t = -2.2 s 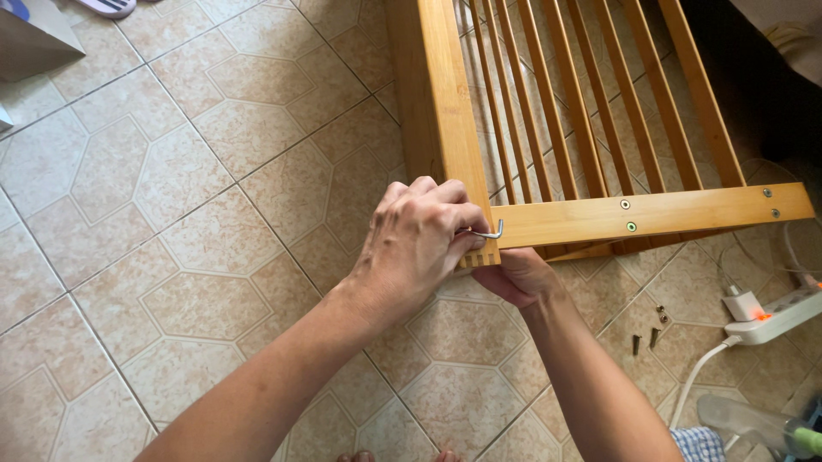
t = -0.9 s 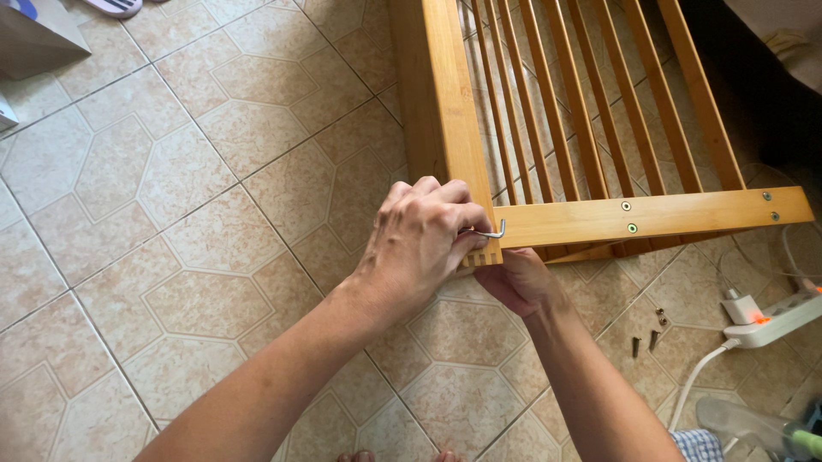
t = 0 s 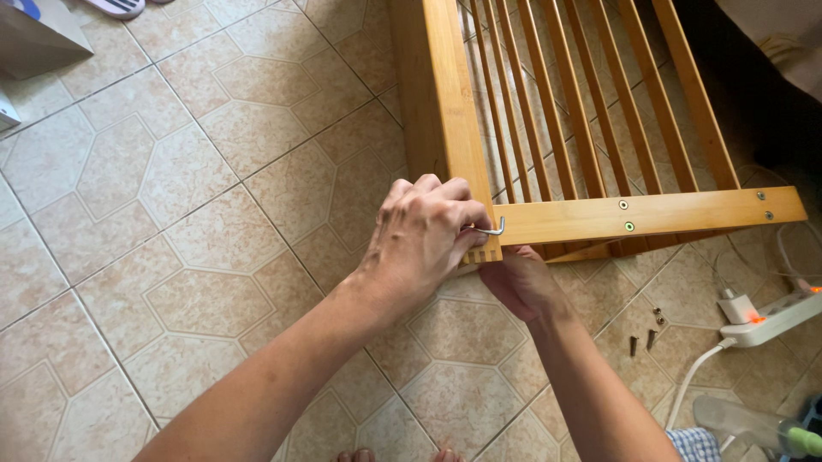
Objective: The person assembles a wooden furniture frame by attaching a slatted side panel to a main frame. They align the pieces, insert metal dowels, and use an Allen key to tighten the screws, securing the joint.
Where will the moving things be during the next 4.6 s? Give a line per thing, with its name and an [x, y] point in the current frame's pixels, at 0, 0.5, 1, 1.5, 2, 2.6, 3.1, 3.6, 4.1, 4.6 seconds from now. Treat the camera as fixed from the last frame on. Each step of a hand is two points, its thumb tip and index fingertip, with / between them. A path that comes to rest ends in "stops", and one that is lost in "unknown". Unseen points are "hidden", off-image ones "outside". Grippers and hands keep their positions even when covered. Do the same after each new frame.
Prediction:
right hand: [485, 243]/[479, 222] [484, 253]/[478, 228] [484, 265]/[476, 241] [502, 274]/[489, 254] [498, 272]/[480, 251] [495, 270]/[484, 258] [494, 270]/[483, 255] [500, 271]/[490, 256] [496, 269]/[487, 252] [509, 253]/[501, 226]

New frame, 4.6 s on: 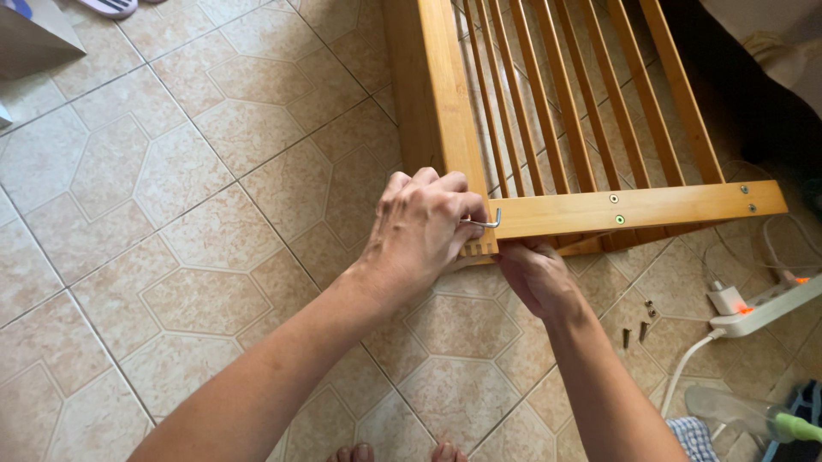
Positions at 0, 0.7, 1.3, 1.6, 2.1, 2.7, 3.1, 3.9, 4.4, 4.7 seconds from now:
silver Allen key: [484, 225] [483, 224] [478, 224] [462, 222] [471, 225] [477, 224] [473, 209] [460, 200] [478, 199] [465, 165]
left hand: [480, 229]/[476, 220] [477, 229]/[473, 222] [471, 232]/[471, 218] [449, 230]/[451, 220] [459, 231]/[455, 224] [457, 233]/[456, 227] [463, 193]/[455, 183] [457, 193]/[472, 199] [494, 203]/[456, 185] [488, 205]/[460, 192]
right hand: [503, 246]/[494, 220] [476, 229]/[460, 211] [477, 231]/[453, 213] [476, 228]/[461, 213] [472, 233]/[457, 218] [472, 229]/[460, 215] [478, 226]/[457, 203] [478, 226]/[456, 206] [479, 229]/[461, 207] [471, 226]/[455, 210]

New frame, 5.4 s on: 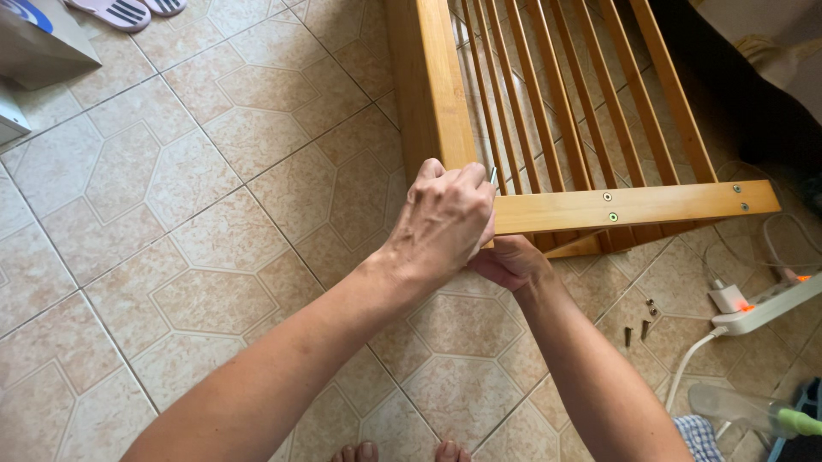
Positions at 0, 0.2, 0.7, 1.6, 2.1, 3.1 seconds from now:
silver Allen key: [492, 180] [492, 182] [476, 150] [447, 172] [445, 183] [443, 182]
left hand: [483, 206]/[476, 202] [484, 211]/[476, 208] [479, 161]/[474, 173] [454, 168]/[451, 172] [452, 178]/[446, 183] [454, 183]/[450, 185]
right hand: [466, 233]/[451, 218] [466, 229]/[452, 217] [485, 223]/[463, 207] [488, 219]/[475, 203] [485, 231]/[478, 212] [459, 195]/[481, 199]

